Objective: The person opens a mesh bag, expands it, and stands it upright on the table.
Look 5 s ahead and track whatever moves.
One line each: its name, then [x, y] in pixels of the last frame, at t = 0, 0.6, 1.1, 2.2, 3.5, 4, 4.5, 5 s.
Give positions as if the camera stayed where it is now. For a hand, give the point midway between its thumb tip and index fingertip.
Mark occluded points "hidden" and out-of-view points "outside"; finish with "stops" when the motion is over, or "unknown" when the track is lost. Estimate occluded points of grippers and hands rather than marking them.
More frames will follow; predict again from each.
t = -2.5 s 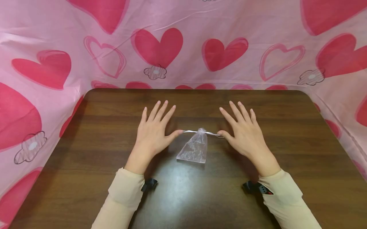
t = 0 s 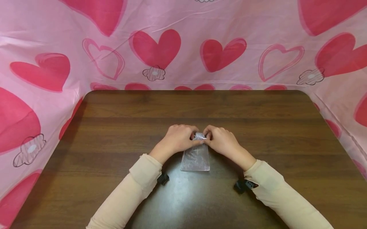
small white mesh drawstring bag: [196, 154] [202, 152] [203, 149] [202, 147] [201, 146] [201, 144] [202, 142] [200, 141]
left hand: [201, 138] [201, 133] [199, 134] [198, 132] [192, 127] [190, 126] stops
right hand: [204, 139] [207, 136] [207, 134] [208, 133] [212, 130] [215, 128] stops

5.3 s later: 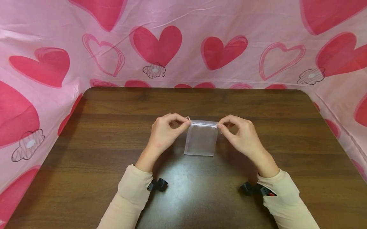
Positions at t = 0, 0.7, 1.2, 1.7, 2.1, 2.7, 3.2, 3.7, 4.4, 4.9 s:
small white mesh drawstring bag: [201, 138] [204, 142] [202, 146] [203, 145] [206, 142] [206, 137] [202, 132] [203, 131] [203, 123] [205, 121]
left hand: [189, 123] [189, 126] [188, 128] [190, 126] [195, 127] [195, 129] [192, 129] [193, 128] [193, 125] [192, 123]

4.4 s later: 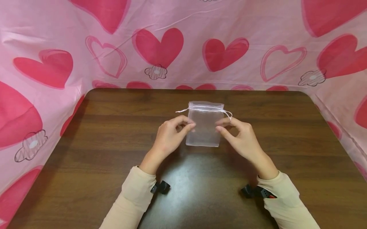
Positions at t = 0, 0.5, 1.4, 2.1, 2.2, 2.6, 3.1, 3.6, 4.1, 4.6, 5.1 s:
small white mesh drawstring bag: [205, 124] [206, 122] [210, 115] [211, 121] [210, 127] [208, 125] [203, 134] [206, 133] [207, 142] [210, 145] [206, 134]
left hand: [194, 126] [194, 124] [193, 123] [195, 124] [198, 127] [195, 126] [192, 125] [197, 129] [200, 128] [202, 134] [197, 128]
right hand: [217, 127] [218, 126] [220, 123] [221, 122] [220, 123] [221, 123] [224, 120] [221, 124] [215, 130] [214, 130] [218, 125]

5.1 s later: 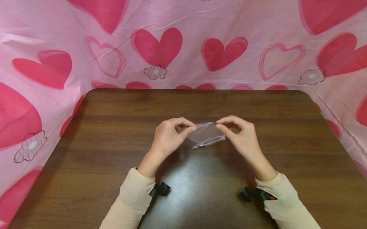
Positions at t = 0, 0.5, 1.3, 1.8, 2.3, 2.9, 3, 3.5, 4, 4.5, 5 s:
small white mesh drawstring bag: [205, 134] [205, 127] [206, 133] [204, 132] [206, 135] [205, 136] [205, 135] [204, 136] [203, 133] stops
left hand: [196, 128] [198, 131] [201, 134] [199, 136] [201, 131] stops
right hand: [218, 125] [209, 132] stops

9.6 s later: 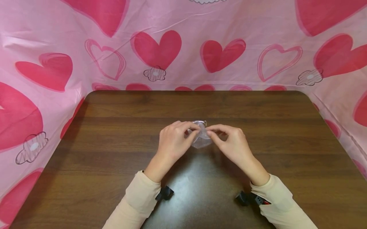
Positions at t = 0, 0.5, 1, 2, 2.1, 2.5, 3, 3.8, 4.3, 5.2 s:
left hand: [199, 131] [202, 134] [198, 131] [196, 130] [195, 130] [202, 131] [202, 132] [206, 135] [200, 129] [203, 135]

